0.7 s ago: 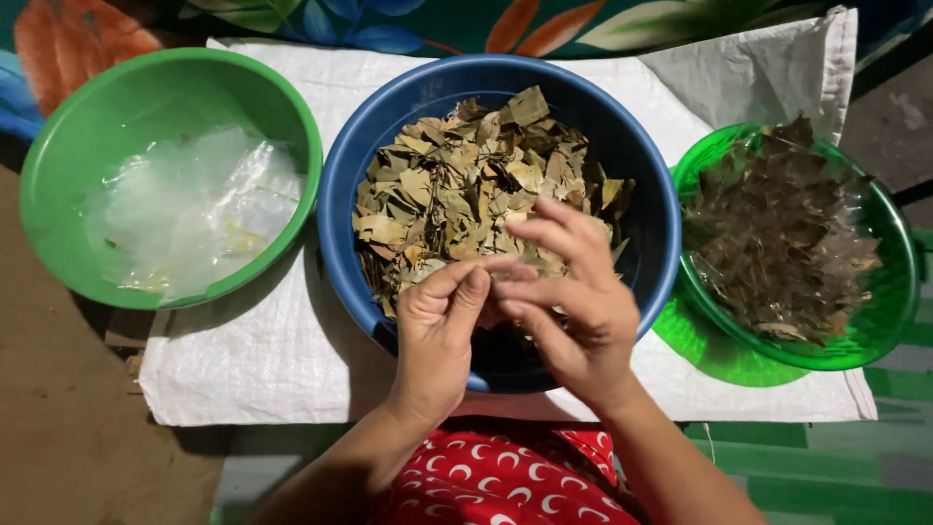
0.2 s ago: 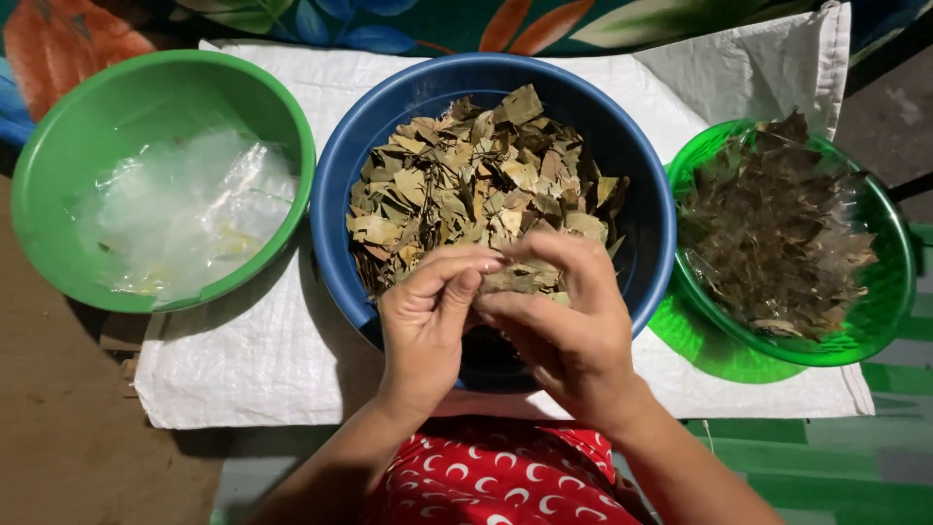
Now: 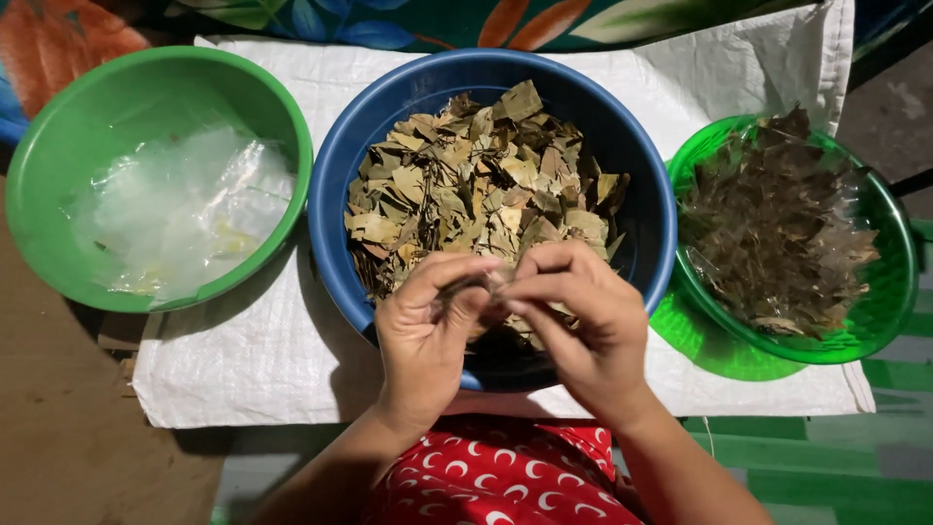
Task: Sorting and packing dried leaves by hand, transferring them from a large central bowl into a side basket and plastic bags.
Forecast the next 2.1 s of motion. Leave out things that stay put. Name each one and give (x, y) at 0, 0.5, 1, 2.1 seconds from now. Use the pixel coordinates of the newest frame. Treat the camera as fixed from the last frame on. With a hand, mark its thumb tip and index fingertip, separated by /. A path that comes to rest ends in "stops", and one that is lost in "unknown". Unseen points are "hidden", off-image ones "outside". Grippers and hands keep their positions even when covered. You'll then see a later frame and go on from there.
small clear plastic bag of dried leaves: (488, 289) (498, 290) (516, 294) (719, 220)
left hand: (488, 295)/(497, 269) (515, 314)/(512, 277) (531, 314)/(522, 280) (488, 298)/(484, 288)
right hand: (503, 304)/(503, 290) (520, 289)/(510, 294) (543, 297)/(546, 292) (710, 217)/(709, 225)

